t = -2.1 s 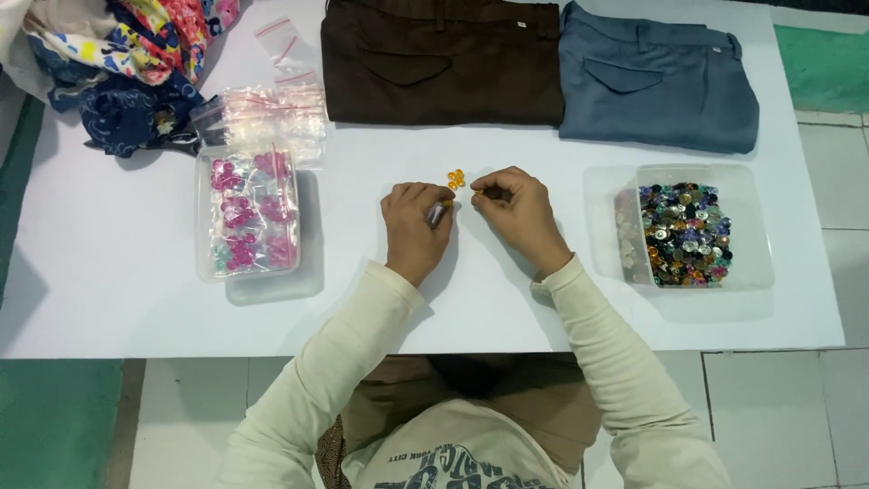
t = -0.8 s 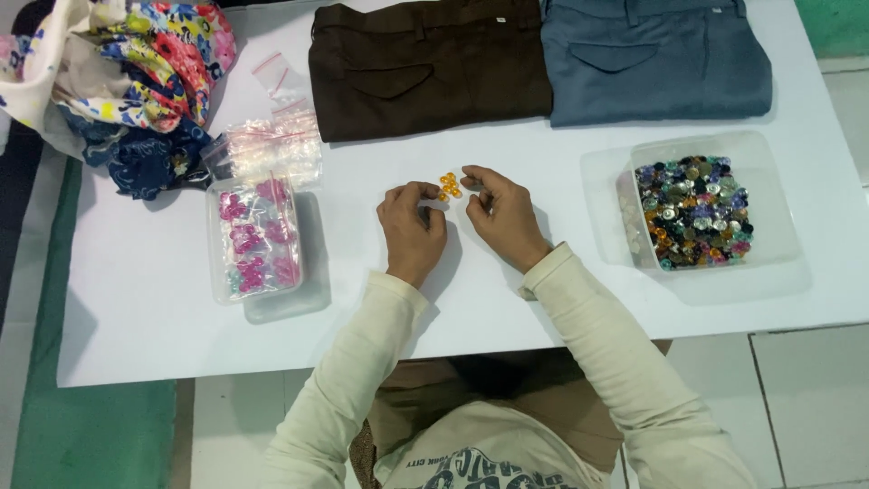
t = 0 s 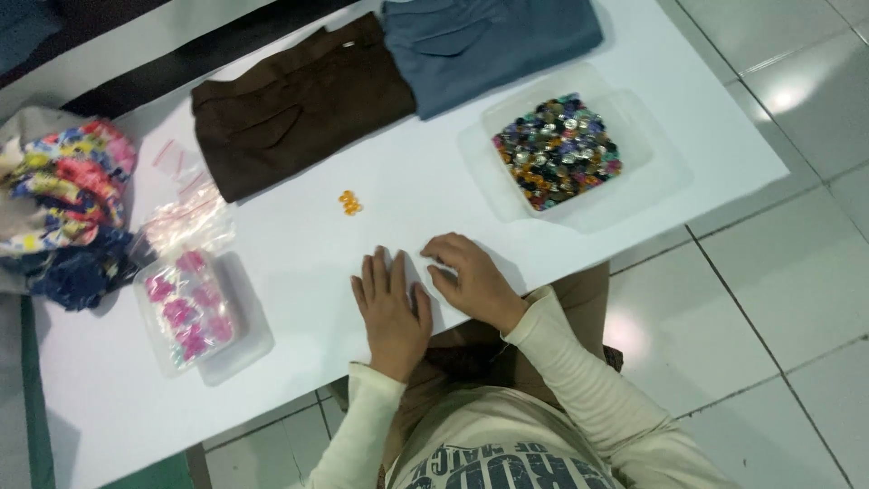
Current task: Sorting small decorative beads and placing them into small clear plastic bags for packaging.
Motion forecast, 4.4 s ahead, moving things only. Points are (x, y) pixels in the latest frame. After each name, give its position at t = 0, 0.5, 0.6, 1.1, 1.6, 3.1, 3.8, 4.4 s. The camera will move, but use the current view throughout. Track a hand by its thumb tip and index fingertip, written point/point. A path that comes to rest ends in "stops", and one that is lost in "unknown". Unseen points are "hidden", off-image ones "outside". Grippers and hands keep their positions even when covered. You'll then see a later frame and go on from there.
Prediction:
left hand: (419, 288)/(403, 255) (563, 187)/(580, 155) (586, 170)/(605, 151) (535, 157)/(534, 168) (524, 152)/(530, 160) (532, 150)/(536, 153) (523, 167)/(527, 179) (523, 169)/(524, 172)
right hand: (432, 265)/(419, 252) (576, 244)/(572, 232) (608, 226)/(607, 216) (636, 163)/(628, 145) (595, 156)/(581, 154) (591, 151)/(586, 147) (583, 170)/(579, 178) (550, 197)/(568, 209)

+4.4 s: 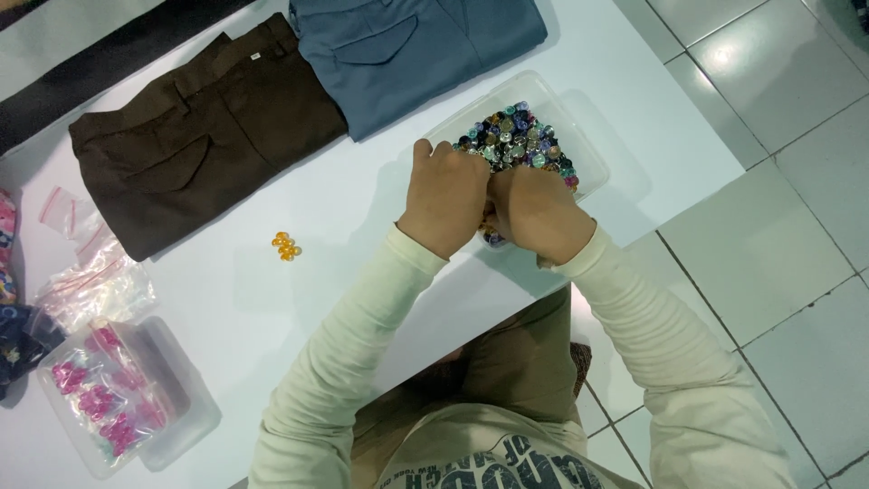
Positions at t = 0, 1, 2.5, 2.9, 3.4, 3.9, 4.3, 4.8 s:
few orange beads: hidden hidden hidden (494, 157) (306, 262) (308, 258) (309, 256) (294, 263)
left hand: (461, 183)/(463, 187) (477, 185)/(479, 194) (467, 185)/(477, 167) (349, 290)/(347, 273) (293, 289)/(291, 280) (296, 282)/(285, 270) (298, 277)/(294, 269) (286, 277)/(278, 263)
right hand: (493, 209)/(514, 220) (538, 185)/(526, 184) (537, 147)/(531, 134) (492, 169)/(494, 137) (307, 270)/(293, 262) (307, 271)/(298, 245) (307, 259)/(301, 254) (298, 263)/(290, 253)

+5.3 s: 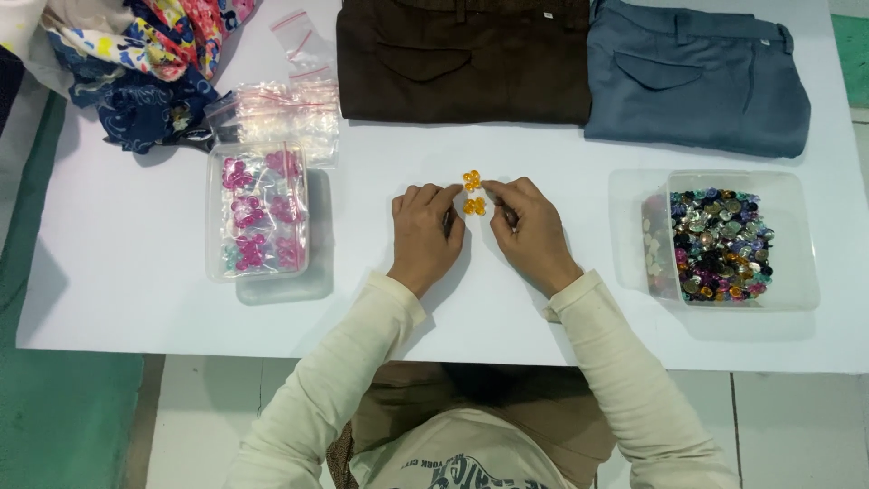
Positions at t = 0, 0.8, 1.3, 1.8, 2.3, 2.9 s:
left hand: (455, 215)/(460, 191) (450, 212)/(459, 186) (461, 212)/(459, 203) (463, 206)/(462, 186) (379, 143)/(366, 106) (363, 85)/(352, 61)

